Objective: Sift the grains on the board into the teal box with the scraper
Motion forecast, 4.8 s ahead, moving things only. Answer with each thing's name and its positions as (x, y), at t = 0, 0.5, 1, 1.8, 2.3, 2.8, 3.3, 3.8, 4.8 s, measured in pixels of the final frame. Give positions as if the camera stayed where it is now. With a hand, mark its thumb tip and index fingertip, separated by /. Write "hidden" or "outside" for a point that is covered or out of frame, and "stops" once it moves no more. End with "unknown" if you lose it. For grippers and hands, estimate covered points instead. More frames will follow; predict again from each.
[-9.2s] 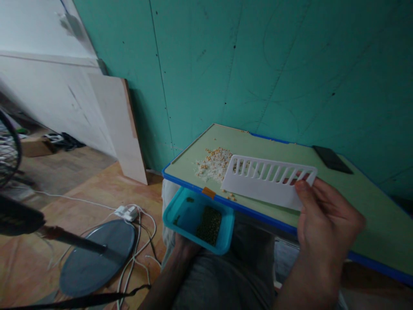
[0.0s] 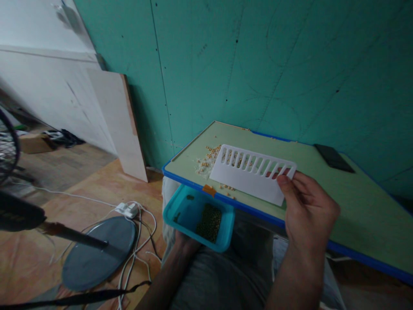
white slotted plastic scraper: (252, 174) (251, 175) (250, 176) (246, 176) (244, 177) (246, 176) (245, 176) (243, 177) (273, 179)
right hand: (275, 174)/(280, 171) (274, 175)/(278, 172) (273, 175)/(279, 173) (270, 175)/(275, 173) (269, 176)/(274, 173) (269, 174)/(274, 173) (266, 178)/(274, 176) (265, 180)/(272, 179) (295, 175)/(313, 171)

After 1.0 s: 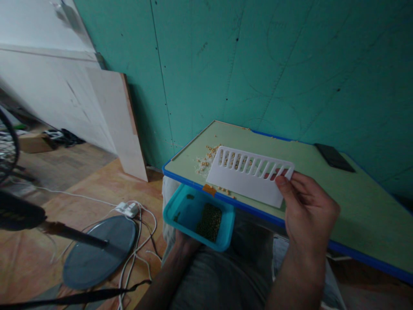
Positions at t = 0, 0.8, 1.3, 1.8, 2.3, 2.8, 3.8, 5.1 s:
white slotted plastic scraper: (249, 176) (246, 176) (244, 176) (245, 176) (245, 176) (243, 177) (272, 179) (266, 173)
right hand: (272, 175)/(279, 173) (270, 175)/(275, 173) (268, 176)/(273, 173) (269, 174)/(274, 173) (265, 178)/(273, 176) (264, 180)/(272, 180) (295, 175)/(313, 171) (288, 174)/(304, 170)

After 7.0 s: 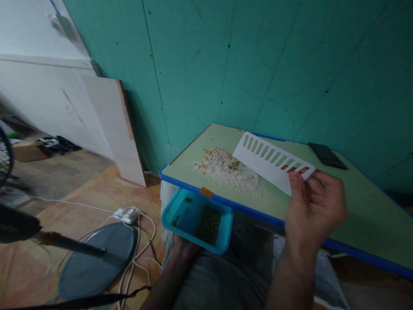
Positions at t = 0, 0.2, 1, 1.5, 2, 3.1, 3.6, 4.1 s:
white slotted plastic scraper: (272, 163) (269, 166) (271, 167) (265, 170) (265, 170) (263, 171) stops
pile of white and yellow grains: (225, 170) (225, 170) (224, 169) (219, 168) (219, 168) stops
left hand: (184, 213)/(195, 208) (183, 212)/(193, 209) (184, 214)/(193, 209) (185, 214)/(198, 204) (187, 214)/(192, 212) (186, 213)/(187, 219) (186, 215)/(190, 217) unknown

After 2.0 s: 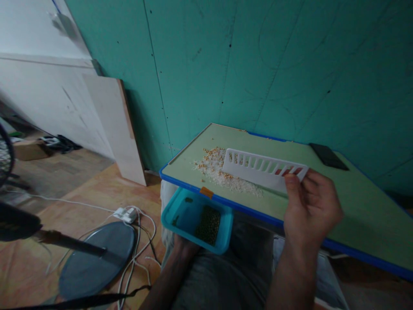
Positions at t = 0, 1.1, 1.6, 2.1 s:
left hand: (186, 214)/(191, 212) (186, 213)/(187, 219) (186, 215)/(189, 218) unknown

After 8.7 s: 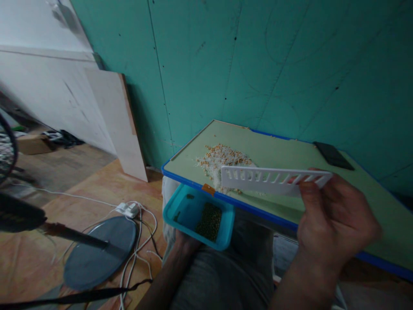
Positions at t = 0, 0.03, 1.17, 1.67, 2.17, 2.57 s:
left hand: (190, 213)/(186, 216) (189, 213)/(186, 216) (187, 208)/(192, 211) (187, 211)/(191, 209) (187, 205)/(199, 199) (187, 209)/(192, 207)

